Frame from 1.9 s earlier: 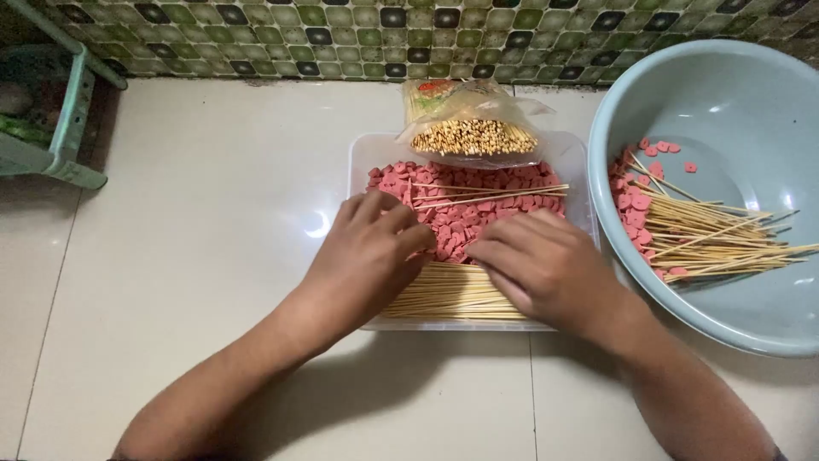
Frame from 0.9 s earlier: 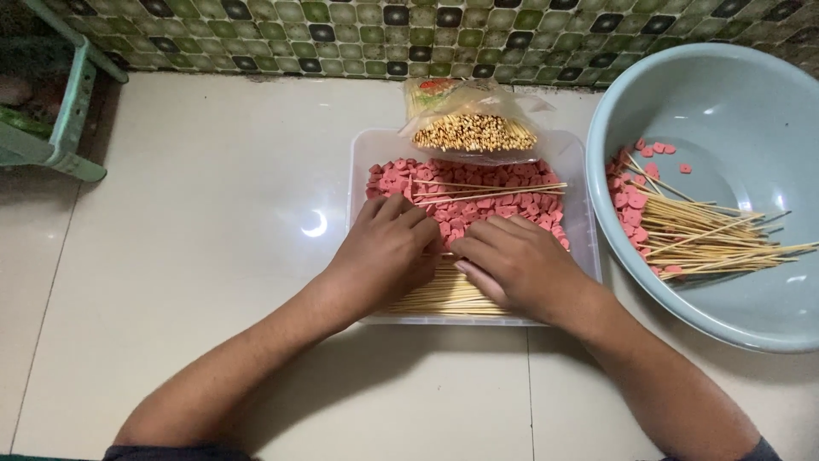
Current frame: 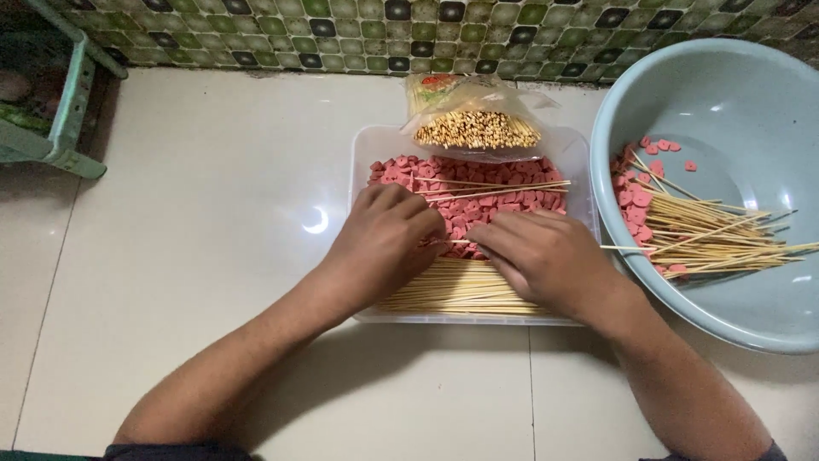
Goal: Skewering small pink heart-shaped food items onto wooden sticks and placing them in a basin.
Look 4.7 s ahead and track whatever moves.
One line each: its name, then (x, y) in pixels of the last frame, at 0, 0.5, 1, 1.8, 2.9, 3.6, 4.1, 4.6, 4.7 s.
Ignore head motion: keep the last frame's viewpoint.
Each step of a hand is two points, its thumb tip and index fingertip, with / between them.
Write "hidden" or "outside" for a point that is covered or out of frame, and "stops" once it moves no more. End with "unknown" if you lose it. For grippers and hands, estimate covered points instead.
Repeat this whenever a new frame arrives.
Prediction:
wooden skewer: (462, 241) (467, 240) (470, 234) (464, 236) (460, 237) (464, 194) (453, 189) stops
pink heart-shaped food piece: hidden hidden (430, 226) (435, 229) (441, 236) (411, 195) hidden hidden hidden
left hand: (433, 249)/(434, 236) (417, 242)/(418, 233) (427, 238)/(425, 233) (428, 242)/(430, 236) (428, 244)/(430, 236) (403, 201)/(407, 196) (393, 191)/(397, 182) stops
right hand: (487, 248)/(472, 238) (493, 249)/(480, 237) (492, 242)/(480, 234) (490, 245)/(477, 232) (482, 246)/(467, 232) (500, 214)/(488, 204) (488, 229)/(474, 198) stops

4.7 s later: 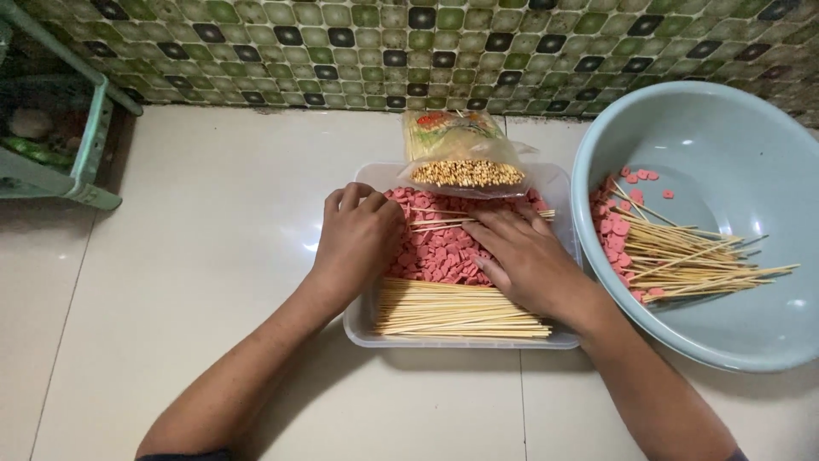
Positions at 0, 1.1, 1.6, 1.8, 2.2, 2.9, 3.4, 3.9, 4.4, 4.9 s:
wooden skewer: (453, 220) (474, 219) (474, 219) (474, 219) (474, 219) (474, 219) hidden hidden hidden hidden
wooden skewer: hidden hidden hidden hidden hidden hidden (449, 273) (469, 265) (465, 268) (459, 265)
left hand: (396, 224)/(399, 216) (403, 238)/(407, 231) (407, 282)/(411, 276) (408, 285)/(409, 280) (402, 282)/(409, 268) (403, 280)/(408, 274) (431, 277)/(428, 267) (405, 274)/(421, 269) (405, 269)/(418, 261) (416, 265)/(419, 257)
right hand: (481, 262)/(468, 229) (474, 271)/(470, 260) (462, 299)/(464, 292) (465, 299)/(466, 293) (465, 299)/(464, 292) (470, 289)/(471, 281) (470, 287)/(452, 268) (492, 277)/(475, 262) stops

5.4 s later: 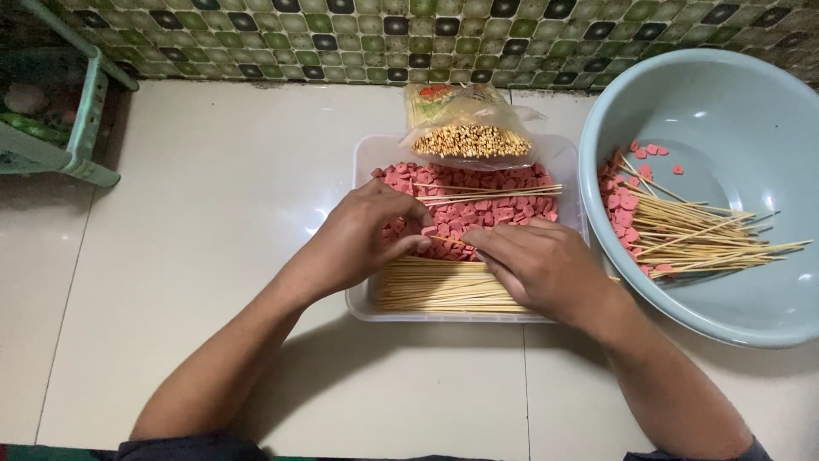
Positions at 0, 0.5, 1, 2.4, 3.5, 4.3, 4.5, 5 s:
wooden skewer: (457, 241) (456, 241) (459, 242) (455, 196) hidden hidden hidden hidden
left hand: (422, 244)/(424, 231) (424, 247)/(427, 230) (431, 251)/(430, 230) (395, 192)/(402, 183) (416, 273)/(423, 264) (414, 280)/(415, 276) stops
right hand: (488, 255)/(467, 237) (490, 254)/(469, 238) (488, 255)/(467, 238) (491, 231)/(475, 198) (465, 269)/(468, 265) (464, 284)/(465, 277) stops

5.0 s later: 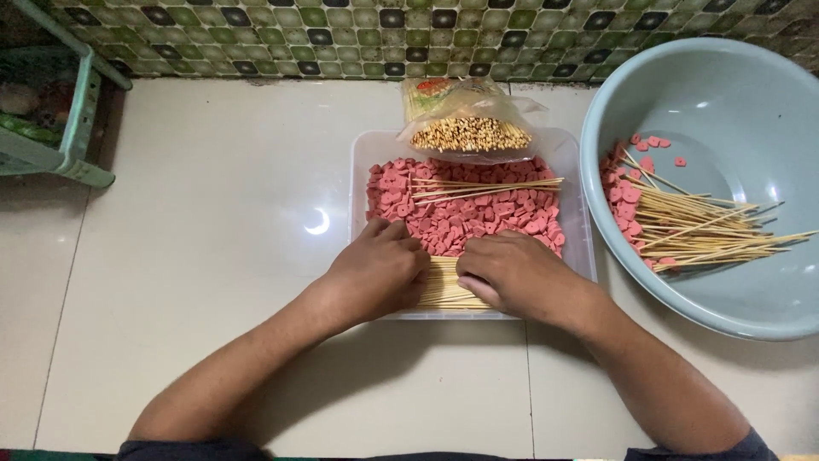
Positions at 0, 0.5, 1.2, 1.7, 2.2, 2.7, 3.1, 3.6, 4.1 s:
left hand: (412, 281)/(412, 276) (412, 284)/(412, 276) (415, 283)/(417, 272) (406, 269)/(408, 259) (405, 273)/(408, 257) (425, 249)/(427, 242) (409, 244)/(418, 237) (400, 245)/(414, 232) (393, 245)/(414, 229)
right hand: (466, 280)/(464, 272) (466, 281)/(465, 275) (461, 280)/(463, 271) (471, 284)/(462, 273) (475, 267)/(477, 263) (480, 256)/(462, 241) stops

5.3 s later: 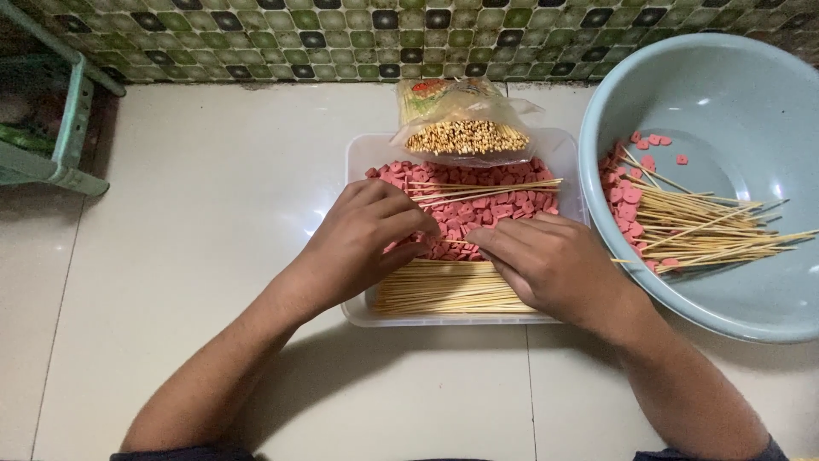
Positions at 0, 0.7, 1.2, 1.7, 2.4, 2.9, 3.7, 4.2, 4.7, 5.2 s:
wooden skewer: (463, 242) (459, 249) (461, 241) (459, 226) (462, 192) (456, 193) hidden hidden hidden hidden
pink heart-shaped food piece: (434, 239) (439, 246) (426, 240) (415, 228) hidden hidden hidden hidden hidden hidden
left hand: (418, 249)/(432, 236) (427, 251)/(437, 241) (419, 247)/(419, 233) (408, 238)/(404, 228) (397, 199)/(401, 192) (392, 203)/(396, 199) (407, 226)/(405, 215) (424, 276)/(424, 268) (414, 269)/(416, 265) (415, 267)/(415, 261)
right hand: (493, 250)/(476, 240) (487, 256)/(466, 243) (494, 250)/(475, 241) (490, 231)/(471, 214) (488, 221)/(470, 199) (487, 238)/(470, 201) (476, 238)/(462, 214) (463, 267)/(462, 266) (465, 279)/(471, 273) (464, 279)/(469, 273)

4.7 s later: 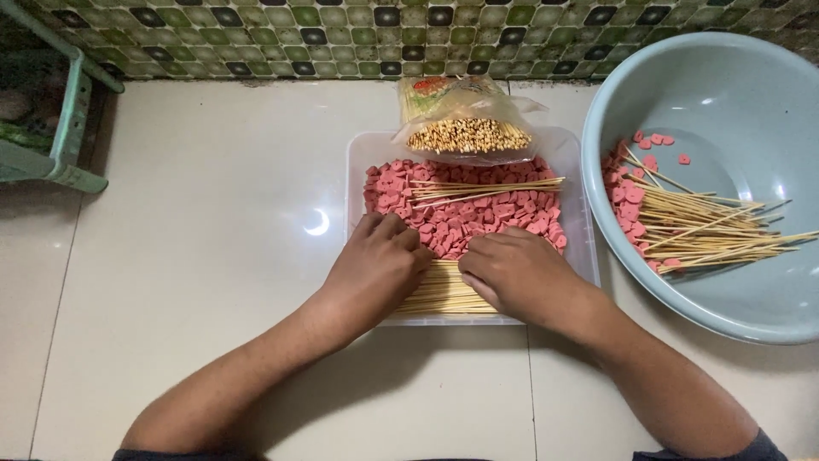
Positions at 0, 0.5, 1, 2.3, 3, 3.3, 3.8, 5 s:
left hand: (417, 266)/(418, 262) (418, 265)/(418, 258) (421, 257)/(418, 245) (412, 244)/(419, 236) (407, 250)/(421, 237) (406, 248)/(422, 236) (412, 242)/(416, 238) (427, 250)/(437, 238)
right hand: (467, 277)/(473, 271) (466, 277)/(472, 271) (473, 255)/(469, 249) stops

